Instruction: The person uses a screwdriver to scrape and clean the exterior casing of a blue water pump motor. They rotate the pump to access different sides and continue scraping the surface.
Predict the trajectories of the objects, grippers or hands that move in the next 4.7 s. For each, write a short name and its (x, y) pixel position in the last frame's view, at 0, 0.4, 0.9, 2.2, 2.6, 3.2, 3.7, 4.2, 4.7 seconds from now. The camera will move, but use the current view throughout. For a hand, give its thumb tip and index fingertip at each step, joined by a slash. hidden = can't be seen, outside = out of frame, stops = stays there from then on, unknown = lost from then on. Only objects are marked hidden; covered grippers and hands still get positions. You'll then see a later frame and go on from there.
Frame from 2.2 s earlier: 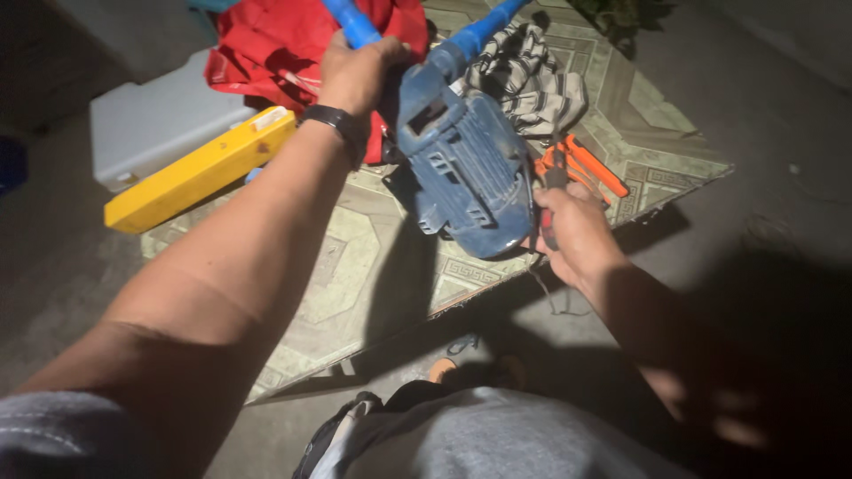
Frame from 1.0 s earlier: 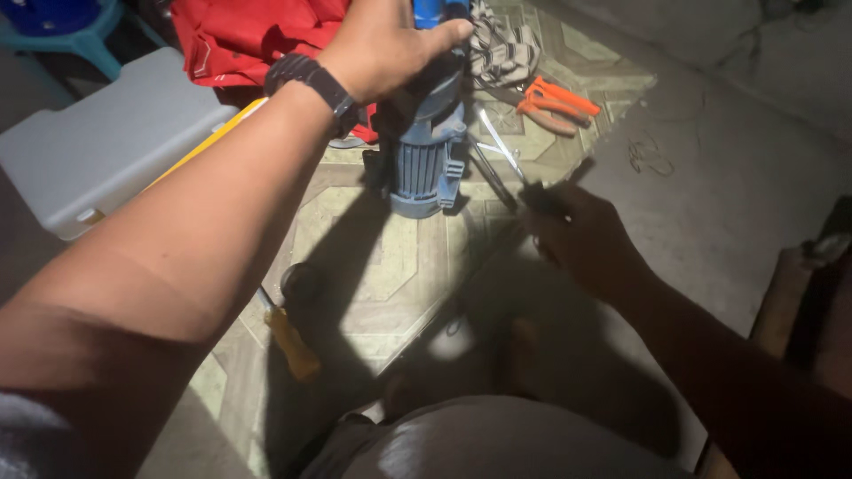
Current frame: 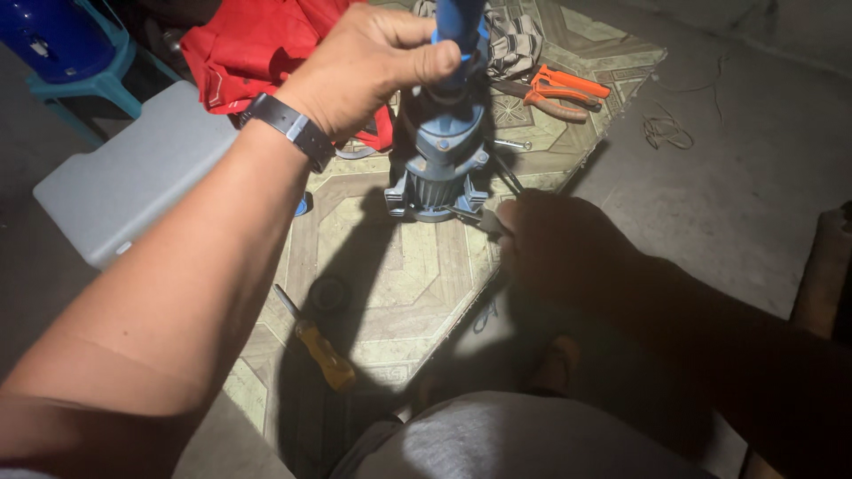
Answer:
blue water pump motor: (442, 149) (442, 146) (432, 147) (433, 147) (428, 144) (422, 141) (426, 139) (424, 136) (440, 116)
red and gray screwdriver: (487, 224) (463, 210) (461, 202) (516, 229) (511, 204) (537, 227) (518, 230) (528, 236) (544, 186)
left hand: (458, 58)/(460, 71) (456, 49)/(467, 62) (435, 17)/(448, 52) outside/(444, 41) outside/(434, 35) outside/(405, 7) outside outside outside
right hand: (510, 247)/(518, 240) (486, 217)/(481, 213) (483, 220)/(487, 211) (533, 244)/(534, 227) (532, 222)/(527, 206) (552, 256)/(549, 218) (530, 260)/(524, 236) (536, 262)/(531, 241) (552, 219)/(554, 168)

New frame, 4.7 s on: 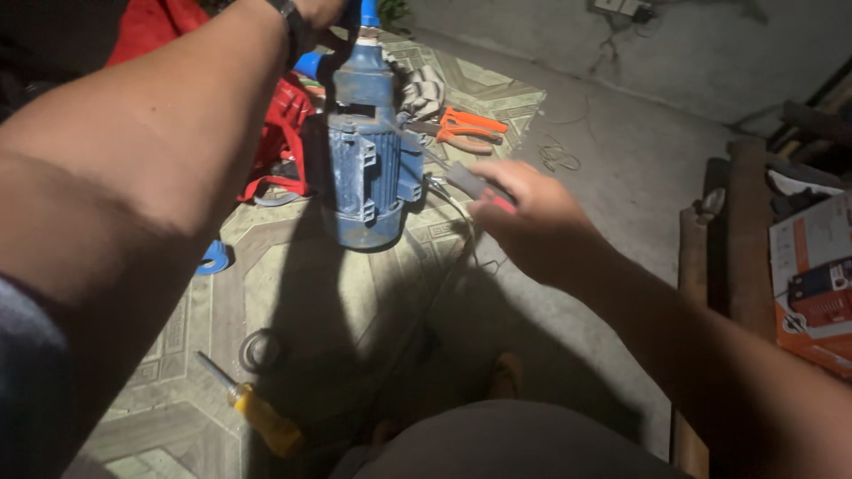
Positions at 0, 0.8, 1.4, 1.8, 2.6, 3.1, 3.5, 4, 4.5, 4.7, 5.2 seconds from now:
blue water pump motor: (366, 146) (355, 138) (356, 142) (340, 139) (331, 140) (334, 139) (343, 146) (377, 146) (370, 146) (368, 133) (362, 123)
red and gray screwdriver: (463, 180) (384, 114) (369, 115) (357, 120) hidden hidden hidden (423, 143) (489, 136) (481, 152) (456, 130)
left hand: outside/(385, 16) outside/(376, 9) outside/(368, 2) outside outside/(326, 3) outside/(329, 3) outside outside outside/(379, 11) (385, 17)/(380, 31) outside
right hand: (474, 203)/(469, 166) (412, 134)/(409, 129) (380, 136)/(387, 131) (376, 136)/(370, 127) (362, 169)/(369, 158) (364, 164)/(375, 156) (367, 159)/(385, 152) (435, 163)/(443, 153) (514, 157)/(507, 148) (497, 165)/(487, 156) (477, 143)/(466, 145)

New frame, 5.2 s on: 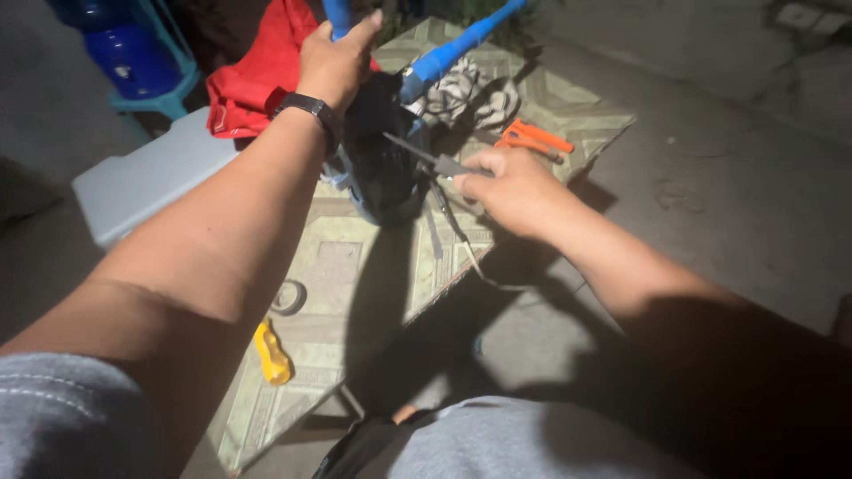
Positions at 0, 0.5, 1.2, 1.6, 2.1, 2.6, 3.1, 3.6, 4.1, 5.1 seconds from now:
blue water pump motor: (382, 146) (378, 149) (340, 145) (332, 145) (321, 145) (324, 144) (336, 144) (387, 148) (386, 147) (396, 125)
red and gray screwdriver: (447, 166) (427, 175) (353, 149) (338, 126) (317, 133) (310, 136) (313, 139) (345, 165) (377, 191) (352, 173)
left hand: (376, 14)/(363, 36) (331, 24)/(349, 56) outside/(310, 37) (256, 6)/(298, 41) outside/(295, 39) (250, 1)/(295, 39) outside/(328, 39) outside/(377, 21) (384, 8)/(401, 35) outside/(393, 27)
right hand: (463, 183)/(462, 181) (440, 193)/(439, 190) (355, 163)/(360, 133) (349, 137)/(346, 112) (329, 144)/(332, 122) (316, 146)/(326, 143) (326, 155)/(346, 160) (374, 180)/(381, 140) (348, 173)/(385, 141) (330, 140)/(350, 151)

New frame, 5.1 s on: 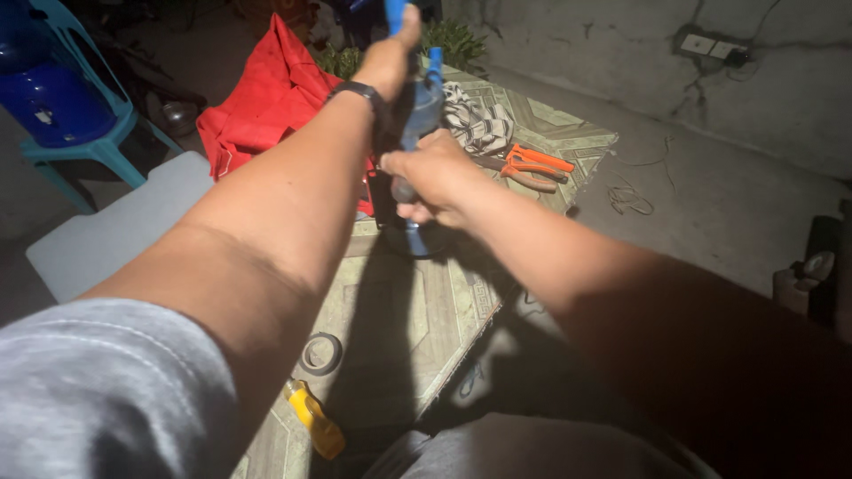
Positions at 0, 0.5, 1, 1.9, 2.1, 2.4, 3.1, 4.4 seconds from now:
blue water pump motor: (415, 140) (401, 166) (411, 165) (409, 178) (406, 178) (412, 180) stops
red and gray screwdriver: (402, 189) (435, 167) (436, 172) (428, 191) (481, 201) (480, 209) (480, 219) (434, 185)
left hand: (411, 9)/(406, 44) (377, 17)/(378, 48) (392, 19)/(386, 49) (399, 53)/(418, 96) (393, 48)/(415, 91) (397, 49)/(417, 94) stops
right hand: (382, 156)/(397, 167) (422, 156)/(414, 146) (448, 183)/(438, 160) (424, 202)/(419, 168) (492, 220)/(482, 189) (490, 227)/(478, 189) (490, 236)/(475, 197) (446, 204)/(436, 174)

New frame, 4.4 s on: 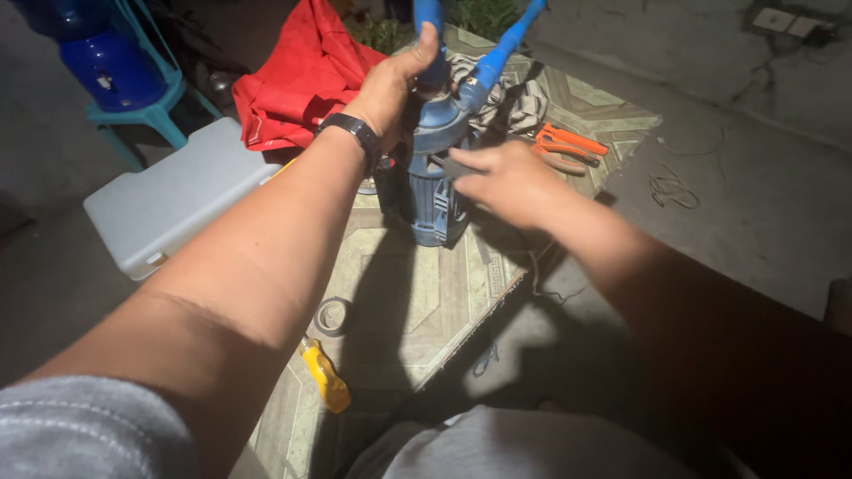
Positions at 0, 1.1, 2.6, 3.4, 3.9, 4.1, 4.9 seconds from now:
red and gray screwdriver: (455, 169) (475, 164) (481, 179) (472, 161) (477, 182) (478, 194) (450, 223)
left hand: (426, 29)/(448, 73) (432, 29)/(456, 81) (437, 4)/(453, 37) outside/(443, 46) (418, 6)/(445, 51) outside/(425, 14) (425, 13)/(443, 38)
right hand: (465, 190)/(458, 158) (473, 176)/(461, 144) (484, 196)/(480, 159) (472, 178)/(473, 142) (482, 201)/(485, 160) (482, 216)/(480, 174) (471, 258)/(456, 207)

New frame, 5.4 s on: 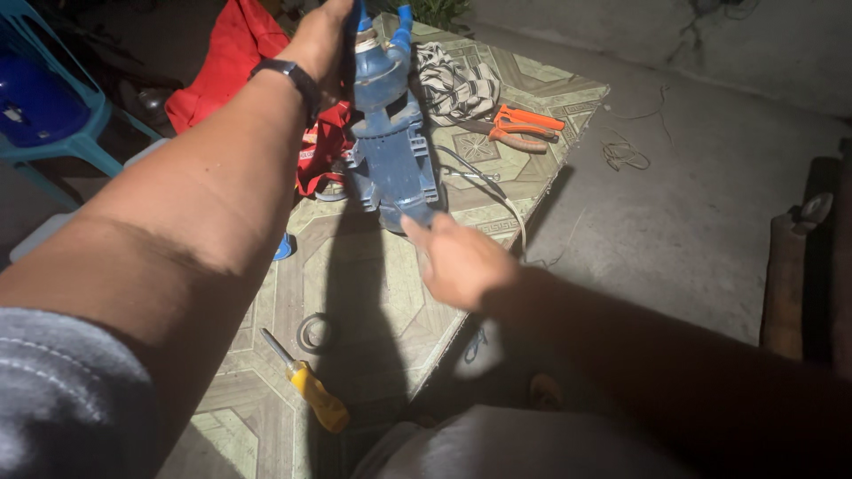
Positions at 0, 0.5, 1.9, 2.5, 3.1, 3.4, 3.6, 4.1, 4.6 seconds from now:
blue water pump motor: (389, 136) (390, 133) (394, 138) (397, 140) (401, 141) (418, 153) (420, 148) stops
red and gray screwdriver: (418, 239) (419, 234) (408, 201) (411, 239) (427, 256) (426, 231) (436, 226) (447, 220) (449, 224)
left hand: outside/(371, 13) outside/(375, 10) outside/(386, 18) (363, 2)/(384, 24) outside/(388, 19) (391, 22)/(420, 47) (407, 43)/(409, 59) (401, 140)/(365, 126) (380, 149)/(385, 154)
right hand: (431, 260)/(406, 213) (432, 252)/(409, 213) (428, 218)/(407, 192) (436, 253)/(412, 224) (451, 272)/(424, 245) (445, 248)/(433, 222) (449, 241)/(444, 218) (459, 235)/(455, 220) (453, 246)/(454, 206)

